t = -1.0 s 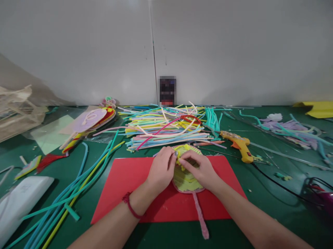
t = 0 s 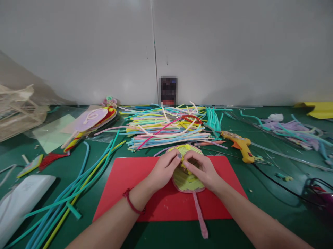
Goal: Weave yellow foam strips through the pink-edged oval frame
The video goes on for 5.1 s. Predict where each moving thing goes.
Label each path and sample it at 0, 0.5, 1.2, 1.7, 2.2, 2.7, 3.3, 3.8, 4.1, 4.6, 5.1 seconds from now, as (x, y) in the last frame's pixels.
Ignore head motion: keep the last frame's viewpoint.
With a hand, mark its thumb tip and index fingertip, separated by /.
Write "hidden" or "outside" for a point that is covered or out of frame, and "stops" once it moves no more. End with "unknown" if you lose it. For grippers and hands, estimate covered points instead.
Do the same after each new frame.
small crimped yellow strip: (183, 158) (183, 152) (183, 155) (184, 153) (183, 154) (185, 152) (185, 150) (183, 152) (183, 151) (182, 153) (185, 150)
right hand: (184, 162)/(184, 166) (186, 154)/(186, 157) (186, 157)/(187, 161) (188, 154)/(189, 160) (185, 154)/(186, 158) (187, 153)/(187, 156) (186, 152)/(186, 147) (188, 150)/(188, 154) (189, 151)/(187, 154) (186, 153)/(186, 157) (192, 148)/(192, 153)

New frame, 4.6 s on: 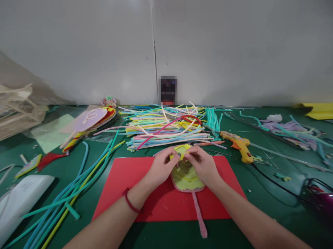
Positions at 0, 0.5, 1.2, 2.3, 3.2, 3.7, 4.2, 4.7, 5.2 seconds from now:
left hand: (179, 155)/(176, 163) (179, 152)/(178, 159) (181, 156)/(179, 166) (179, 154)/(176, 165) (179, 154)/(179, 165) (181, 157)/(180, 166) (181, 157)/(179, 168) (180, 155)/(179, 166) (179, 154)/(180, 156)
right hand: (185, 154)/(186, 157) (191, 148)/(191, 154) (185, 155)/(186, 160) (184, 155)/(185, 160) (185, 152)/(185, 154) (185, 153)/(186, 157) (185, 153)/(187, 158) (187, 151)/(186, 155) (184, 154)/(184, 156)

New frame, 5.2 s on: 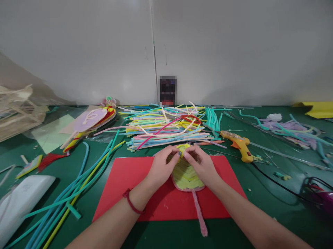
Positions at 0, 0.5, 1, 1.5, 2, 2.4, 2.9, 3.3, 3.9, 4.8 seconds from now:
small crimped yellow strip: (182, 151) (183, 161) (186, 162) (184, 159) (183, 155) (182, 154) (182, 154) (180, 150) (181, 150) (181, 153)
left hand: (179, 154)/(180, 156) (179, 153)/(177, 162) (183, 157)/(181, 165) (179, 155)/(179, 162) (181, 157)/(181, 159) (180, 157)/(180, 160) (179, 159)/(180, 161) (178, 154)/(176, 157) (177, 152)/(177, 159) (177, 152)/(177, 161)

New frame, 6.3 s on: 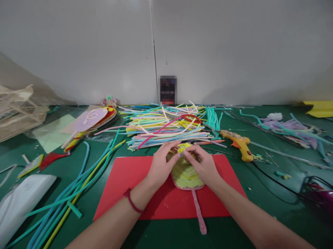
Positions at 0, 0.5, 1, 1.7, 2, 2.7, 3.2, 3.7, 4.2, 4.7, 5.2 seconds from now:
left hand: (179, 154)/(182, 144) (180, 153)/(182, 149) (175, 149)/(176, 150) (175, 148)/(176, 155) (175, 149)/(176, 157) (178, 153)/(178, 159) (178, 150)/(181, 158) (179, 151)/(181, 160) (178, 153)/(180, 161) (182, 155)/(186, 157) (181, 154)/(184, 159)
right hand: (185, 152)/(184, 155) (184, 152)/(184, 156) (185, 151)/(185, 154) (194, 147)/(190, 145) (191, 147)/(189, 146) (186, 152)/(188, 160) (187, 151)/(187, 156) (188, 150)/(187, 155) (188, 150)/(188, 157) stops

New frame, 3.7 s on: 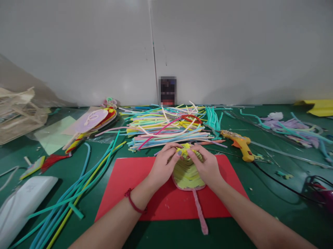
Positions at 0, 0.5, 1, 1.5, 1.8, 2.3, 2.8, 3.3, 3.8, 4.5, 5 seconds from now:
small crimped yellow strip: (184, 150) (184, 150) (183, 153) (184, 152) (182, 151) (179, 155) (178, 155) (178, 150) (185, 154) (196, 139) (194, 146)
left hand: (179, 152)/(182, 161) (179, 154)/(181, 162) (183, 155)/(186, 158) (182, 155)/(185, 159) (178, 152)/(181, 160) (183, 156)/(184, 161) (180, 154)/(180, 165) (178, 151)/(176, 157) (184, 157)/(184, 161) (165, 146)/(166, 142) (166, 149)/(167, 149)
right hand: (189, 151)/(188, 155) (188, 151)/(189, 157) (189, 151)/(188, 158) (187, 152)/(188, 159) (187, 152)/(185, 153) (187, 152)/(187, 157) (186, 154)/(185, 156) (183, 158)/(184, 159) (188, 154)/(188, 155) (203, 140)/(205, 141) unknown

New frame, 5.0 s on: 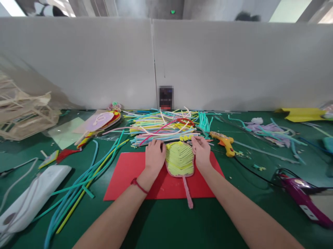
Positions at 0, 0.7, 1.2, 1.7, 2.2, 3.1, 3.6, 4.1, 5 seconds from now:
small crimped yellow strip: (185, 142) (181, 152) (178, 156) (178, 157) (176, 153) (176, 158) (176, 155) (175, 158) (176, 158)
left hand: (162, 145)/(164, 145) (175, 157)/(177, 160) (175, 160)/(175, 166) (175, 159)/(174, 165) (169, 151)/(172, 158) (171, 157)/(172, 165) (171, 155)/(173, 160) (170, 156)/(171, 162) (171, 159)/(171, 164)

